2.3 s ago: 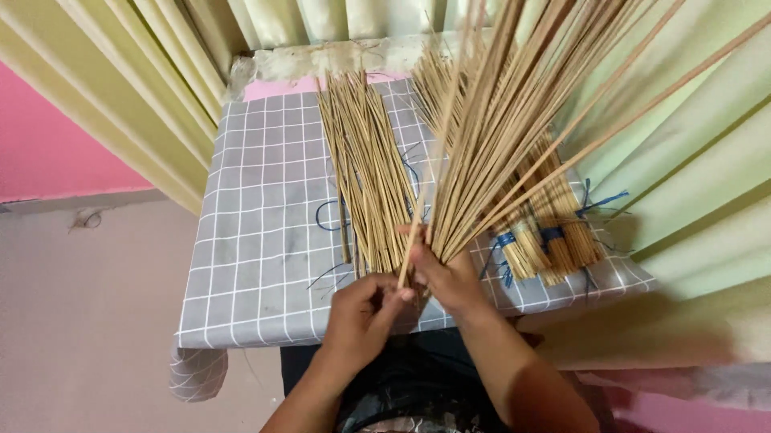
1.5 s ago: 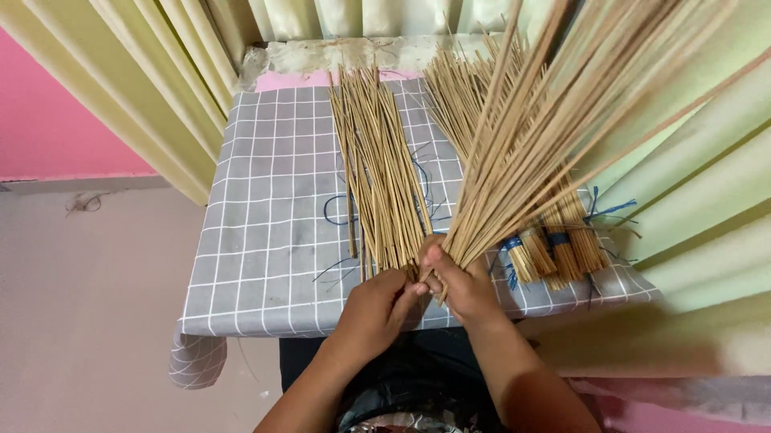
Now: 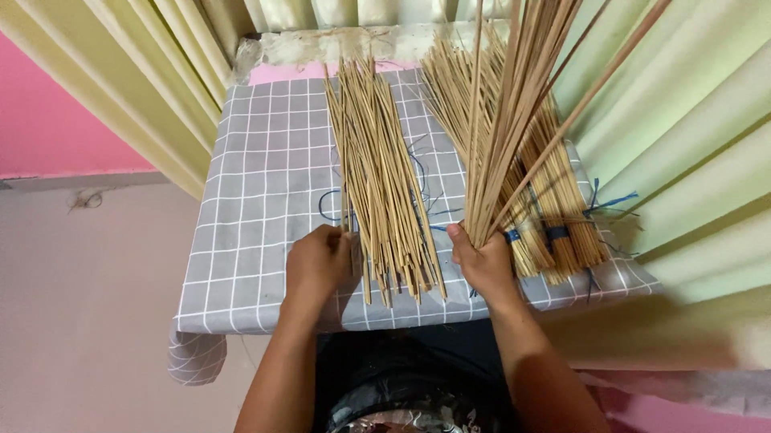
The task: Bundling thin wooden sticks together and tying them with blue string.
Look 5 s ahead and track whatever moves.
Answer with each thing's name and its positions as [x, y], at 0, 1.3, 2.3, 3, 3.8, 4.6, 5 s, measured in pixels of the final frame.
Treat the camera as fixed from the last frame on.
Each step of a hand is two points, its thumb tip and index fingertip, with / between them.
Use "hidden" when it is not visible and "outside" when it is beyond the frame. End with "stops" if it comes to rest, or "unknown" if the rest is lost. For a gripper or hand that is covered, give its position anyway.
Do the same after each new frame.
bundle of thin wooden sticks: [516, 108] [635, 145] [270, 133] [512, 116] [514, 122] [505, 127] [542, 136]
left hand: [347, 238]/[340, 242] [390, 281]/[388, 288] [345, 262]/[341, 282] [369, 214]/[364, 223] [306, 214]/[324, 216] [398, 259]/[409, 258] [393, 259]/[402, 259]
right hand: [451, 221]/[455, 254] [497, 205]/[498, 223] [338, 355]/[351, 355] [450, 223]/[455, 239] [450, 224]/[455, 250] [410, 236]/[408, 242] [413, 233]/[411, 224]

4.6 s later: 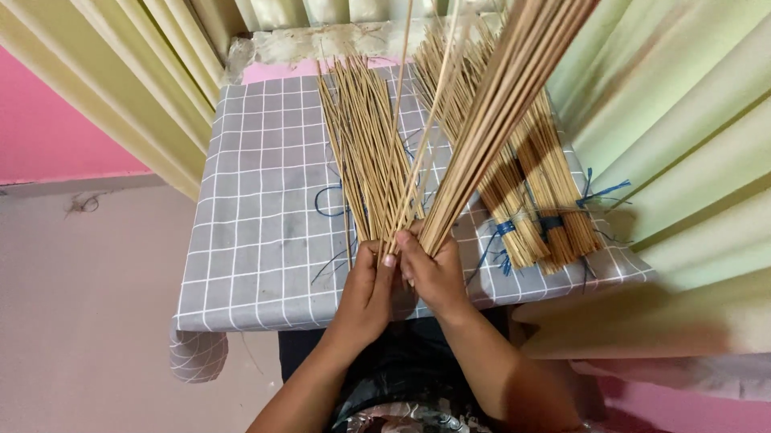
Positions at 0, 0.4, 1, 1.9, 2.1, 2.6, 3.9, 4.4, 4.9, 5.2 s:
bundle of thin wooden sticks: [494, 120] [531, 128] [545, 130] [547, 132] [578, 133] [506, 117] [526, 122] [507, 125] [566, 143] [573, 155]
left hand: [391, 256]/[402, 255] [386, 256]/[395, 256] [392, 265]/[402, 263] [425, 296]/[414, 282] [432, 300]/[418, 284] [358, 228]/[337, 239] [292, 223]/[292, 223] [402, 257]/[407, 245] [406, 265]/[411, 249] [423, 282]/[412, 257]
right hand: [403, 233]/[402, 239] [406, 229]/[404, 221] [421, 222]/[411, 217] [443, 236]/[445, 248] [459, 232]/[466, 244] [436, 231]/[445, 262] [444, 228]/[448, 250] [408, 232]/[403, 217] [428, 224]/[426, 209] [429, 230]/[425, 226]

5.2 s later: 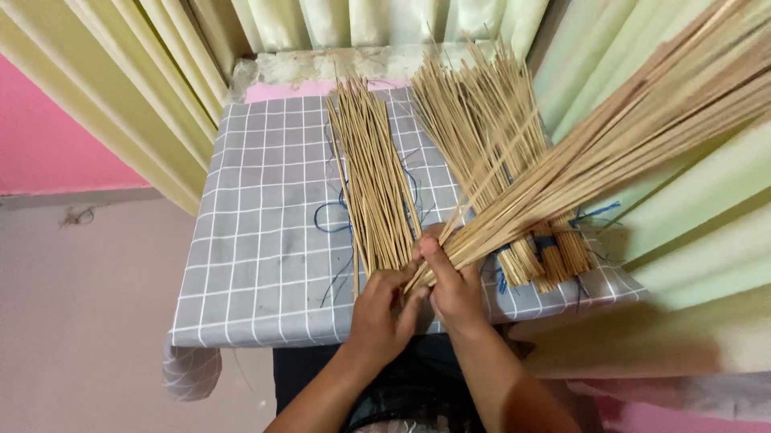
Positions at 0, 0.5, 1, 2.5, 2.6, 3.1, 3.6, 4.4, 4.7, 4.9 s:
bundle of thin wooden sticks: [566, 174] [614, 159] [461, 134] [207, 394] [205, 398] [204, 396] [206, 394] [204, 264] [216, 252] [180, 228]
blue string: [319, 216] [319, 216] [319, 216] [319, 216] [319, 216] [322, 181] [275, 115] [342, 265] [301, 298] [245, 213]
left hand: [422, 295]/[411, 270] [393, 289]/[391, 284] [370, 295]/[367, 285] [333, 351]/[321, 331] [304, 344]/[315, 320] [285, 353]/[289, 327] [282, 350]/[277, 334] [358, 247]/[316, 234] [344, 222]/[319, 228] [290, 165]/[292, 199]
right hand: [428, 244]/[424, 240] [513, 236]/[498, 250] [436, 261]/[448, 279] [350, 354]/[341, 328] [340, 314]/[337, 296] [331, 179]/[333, 182] [352, 28]/[343, 37] [369, 191]/[362, 188] [445, 258]/[415, 238] [419, 309]/[401, 308]

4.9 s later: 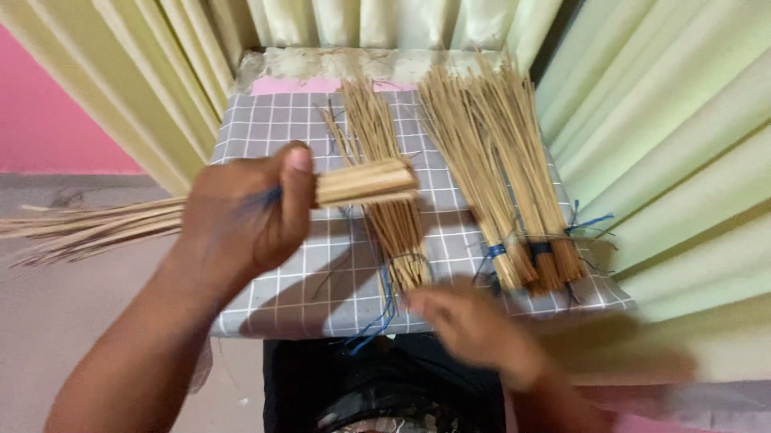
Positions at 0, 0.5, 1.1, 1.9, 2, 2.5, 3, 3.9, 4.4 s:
bundle of thin wooden sticks: [199, 212] [214, 221] [221, 227] [227, 238] [224, 239] [222, 241] [227, 254] [246, 271] [224, 291]
blue string: [263, 201] [364, 242] [353, 259] [354, 259] [356, 260] [352, 255] [362, 260] [393, 276] [384, 286]
left hand: [309, 157]/[305, 191] [376, 205]/[345, 220] [357, 217]/[340, 223] [357, 216]/[339, 229] [360, 214]/[338, 232] [351, 222]/[336, 231] [360, 233]/[344, 244] [382, 261]/[366, 263] [367, 276]/[348, 284]
right hand: [420, 306]/[400, 304] [484, 274]/[538, 300] [394, 256]/[429, 276] [374, 334]/[363, 328] [384, 323]/[390, 326] [365, 350]/[337, 336] [357, 346]/[369, 348] [411, 232]/[401, 238] [385, 327]/[386, 315]

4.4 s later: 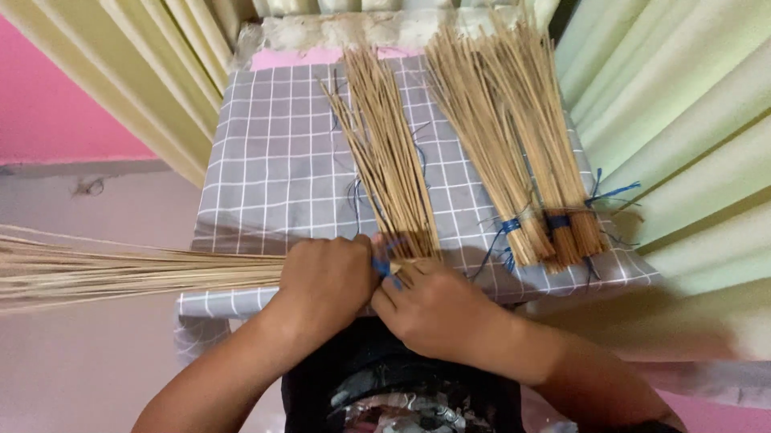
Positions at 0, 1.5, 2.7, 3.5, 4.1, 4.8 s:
bundle of thin wooden sticks: [223, 272] [345, 203] stops
blue string: [383, 265] [398, 268] [368, 266] [372, 261] [377, 266] [358, 278]
left hand: [368, 254]/[348, 263] [392, 295]/[392, 265] [351, 263]/[363, 263] [365, 274]/[370, 275] [364, 279]/[369, 278] [352, 286]/[371, 268]
right hand: [386, 306]/[387, 294] [386, 280]/[385, 280] [379, 265]/[385, 224] [373, 264]/[370, 251] [373, 268]/[363, 261] [367, 286]/[361, 273]

